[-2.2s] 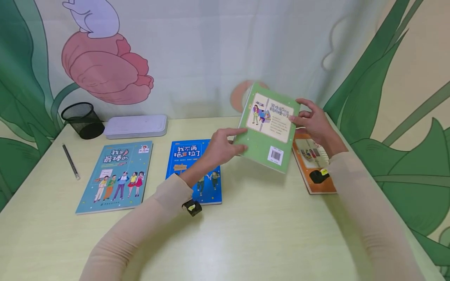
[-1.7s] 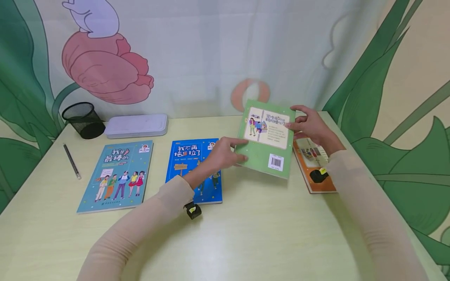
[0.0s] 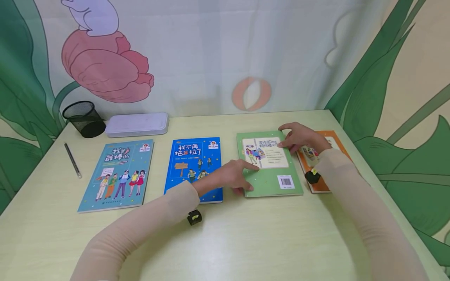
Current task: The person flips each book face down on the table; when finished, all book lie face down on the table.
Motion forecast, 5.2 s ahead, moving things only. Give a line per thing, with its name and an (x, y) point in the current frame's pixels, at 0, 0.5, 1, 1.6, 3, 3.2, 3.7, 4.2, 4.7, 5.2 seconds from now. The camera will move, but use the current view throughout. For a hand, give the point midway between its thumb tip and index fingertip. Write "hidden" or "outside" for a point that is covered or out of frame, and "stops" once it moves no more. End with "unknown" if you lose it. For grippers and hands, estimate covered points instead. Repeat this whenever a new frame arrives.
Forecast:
left hand: (254, 177) (253, 177) (253, 177) (253, 177) (231, 171) (222, 169) (203, 177) (198, 187) stops
right hand: (274, 137) (273, 138) (274, 139) (274, 140) (261, 127) (250, 129) (231, 133) (219, 138) (213, 140) (208, 140)

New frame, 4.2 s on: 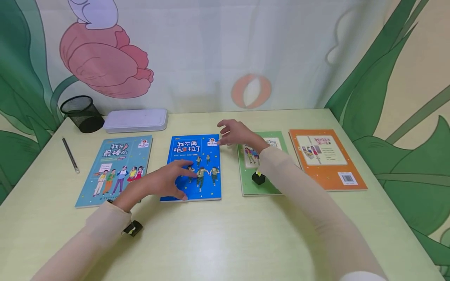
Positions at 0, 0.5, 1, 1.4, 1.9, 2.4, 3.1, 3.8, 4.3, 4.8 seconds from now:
bright blue book: (193, 166) (193, 166) (193, 166) (193, 166) (193, 166) (193, 165) (192, 165) (194, 156) (197, 144) (197, 140)
right hand: (218, 136) (213, 137) (208, 137) (204, 138) (205, 132) (208, 135) (209, 134) (213, 124) (218, 115) (221, 112)

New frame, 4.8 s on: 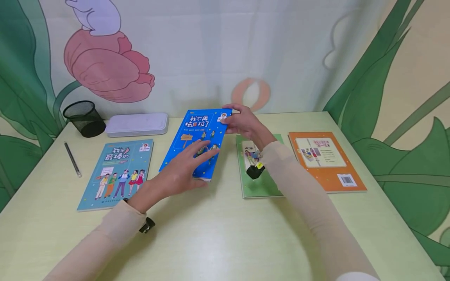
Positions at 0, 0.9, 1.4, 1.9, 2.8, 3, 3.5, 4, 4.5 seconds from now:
bright blue book: (198, 142) (205, 133) (207, 128) (207, 128) (203, 122) (203, 120) (203, 114) (204, 113) (202, 117)
left hand: (216, 167) (204, 156) (199, 150) (197, 143) (189, 132) (187, 128) (182, 120) (180, 117) (176, 118)
right hand: (221, 115) (225, 114) (225, 112) (225, 105) (228, 95) (229, 95) (230, 100) (231, 102) (228, 109)

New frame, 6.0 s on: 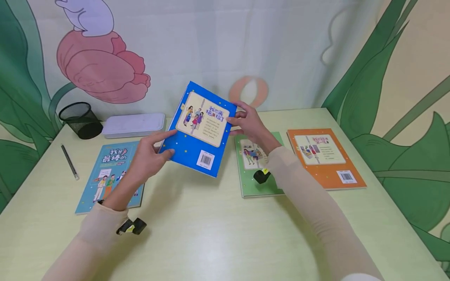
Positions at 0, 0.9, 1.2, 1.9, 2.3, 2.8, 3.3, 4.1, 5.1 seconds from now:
bright blue book: (199, 130) (197, 155) (198, 162) (199, 165) stops
left hand: (179, 140) (184, 169) (185, 176) (186, 179) (187, 180) (187, 181) (187, 182) (159, 172) (133, 186)
right hand: (228, 112) (220, 129) (219, 135) (220, 139) (220, 139) (220, 139) (220, 139) (208, 128) (166, 134)

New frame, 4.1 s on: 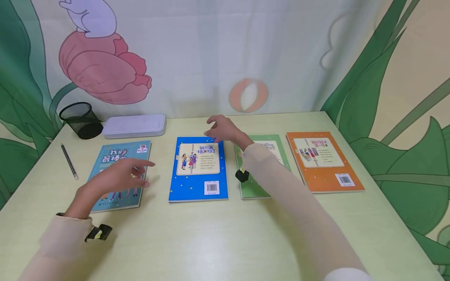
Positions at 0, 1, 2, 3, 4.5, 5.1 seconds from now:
left hand: (159, 172) (133, 186) stops
right hand: (208, 129) (167, 135) (148, 143) (144, 141) (149, 144) (149, 143)

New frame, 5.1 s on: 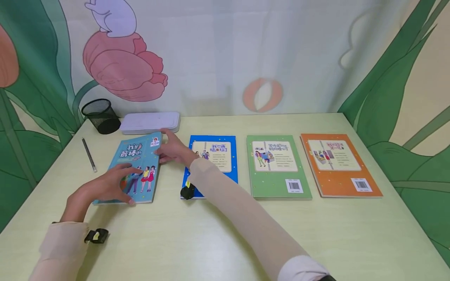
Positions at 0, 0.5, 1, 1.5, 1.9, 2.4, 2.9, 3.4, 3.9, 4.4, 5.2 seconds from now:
teal book: (130, 169) (133, 162) (139, 150) (144, 140) (147, 135) (149, 132) (151, 125) (148, 116) (146, 112) stops
left hand: (148, 183) (148, 179) (152, 171) (155, 158) (152, 154) (153, 151) (148, 143) (146, 133) (142, 131) (140, 129) (141, 127)
right hand: (163, 140) (164, 134) (170, 126) (177, 114) (178, 111) (179, 107) (176, 99) (182, 87) (179, 98) (178, 102) (181, 105)

